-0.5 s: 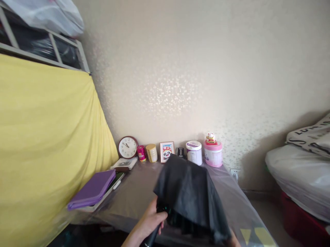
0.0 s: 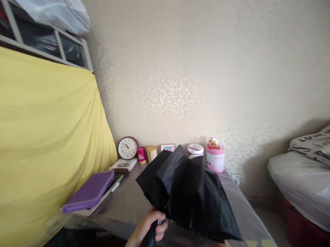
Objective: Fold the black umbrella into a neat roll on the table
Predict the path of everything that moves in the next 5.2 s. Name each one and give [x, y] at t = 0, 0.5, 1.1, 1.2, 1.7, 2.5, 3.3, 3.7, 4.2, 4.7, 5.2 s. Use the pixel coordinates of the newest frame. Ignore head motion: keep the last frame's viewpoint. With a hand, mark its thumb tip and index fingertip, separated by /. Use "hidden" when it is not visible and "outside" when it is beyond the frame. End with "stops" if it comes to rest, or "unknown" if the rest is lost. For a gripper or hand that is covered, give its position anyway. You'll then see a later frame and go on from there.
black folding umbrella: [185, 193] [176, 195] [182, 204] [183, 204] [186, 211] [187, 213] [186, 212] [186, 209] [186, 212] [181, 204] [181, 204]
left hand: [164, 213]/[160, 215] [171, 219]/[171, 213] [168, 237]/[168, 212] [166, 238]/[169, 213] [161, 246]/[172, 217] [163, 245]/[173, 219] [171, 246]/[182, 214] [172, 241]/[182, 215] [170, 241]/[181, 214] [169, 241]/[173, 208] [170, 246]/[173, 210]

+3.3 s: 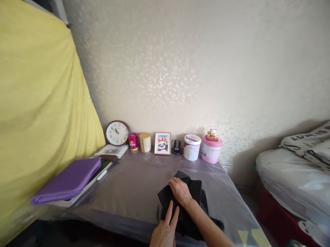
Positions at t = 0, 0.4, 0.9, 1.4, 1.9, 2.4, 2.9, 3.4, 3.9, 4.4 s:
black folding umbrella: [183, 204] [182, 202] [181, 203] [178, 197] stops
left hand: [165, 240]/[178, 207] [166, 233]/[178, 207] [164, 233]/[176, 205] [164, 234]/[168, 200] [165, 239]/[169, 202] [165, 236]/[169, 208] [169, 232]/[172, 206] [168, 230]/[171, 203] [166, 228]/[171, 201] [167, 225]/[168, 199]
right hand: [171, 183]/[169, 185] [174, 198]/[169, 196] [178, 174]/[177, 178] [201, 183]/[199, 183] [187, 189]/[186, 184] [165, 188]/[166, 180] [162, 193]/[161, 188] [162, 196]/[157, 197] [168, 181]/[165, 183] [186, 170]/[183, 172]

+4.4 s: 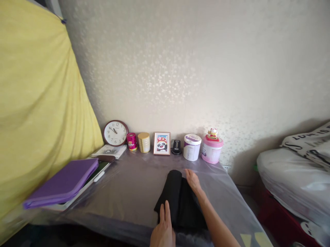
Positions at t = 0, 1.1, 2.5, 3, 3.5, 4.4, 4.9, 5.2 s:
left hand: [167, 229]/[167, 202] [166, 231]/[166, 203] [167, 229]/[169, 203] [166, 230]/[167, 201] [167, 227]/[166, 201] [166, 226]/[164, 200] [167, 227]/[166, 204] [166, 227]/[160, 201]
right hand: [186, 170]/[183, 173] [174, 180]/[175, 176] [167, 197]/[162, 198] [168, 176]/[165, 178] [194, 178]/[191, 181] [182, 179]/[182, 176] [167, 180]/[169, 175] [165, 184]/[165, 179]

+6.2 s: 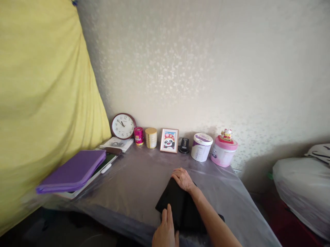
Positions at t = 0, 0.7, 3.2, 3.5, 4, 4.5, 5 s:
left hand: [172, 234]/[168, 206] [172, 237]/[169, 205] [174, 234]/[167, 211] [174, 233]/[167, 209] [173, 234]/[165, 213] [174, 237]/[178, 207] [168, 235]/[175, 204]
right hand: [173, 175]/[171, 179] [184, 195]/[178, 190] [204, 193]/[201, 196] [190, 185]/[188, 182] [173, 185]/[172, 181] [173, 190]/[169, 191] [176, 175]/[171, 175]

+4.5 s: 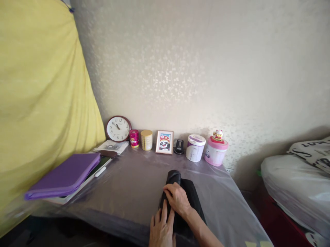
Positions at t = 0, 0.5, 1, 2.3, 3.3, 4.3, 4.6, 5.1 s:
left hand: [169, 234]/[173, 205] [163, 232]/[170, 202] [166, 228]/[167, 201] [164, 231]/[167, 204] [167, 233]/[170, 203] [165, 229]/[167, 200] stops
right hand: [168, 188]/[164, 189] [171, 174]/[167, 174] [194, 178]/[191, 180] [171, 179]/[171, 178] [166, 194]/[161, 195] [194, 178]/[191, 180] [192, 190]/[190, 194] [176, 181]/[175, 183]

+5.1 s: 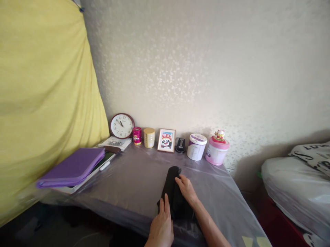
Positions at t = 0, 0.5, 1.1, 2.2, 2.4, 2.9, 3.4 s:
right hand: [177, 177]/[176, 179] [168, 179]/[166, 180] [164, 187]/[161, 192] [189, 173]/[186, 176] [190, 184]/[187, 187] [178, 186]/[179, 181] [166, 186]/[165, 181]

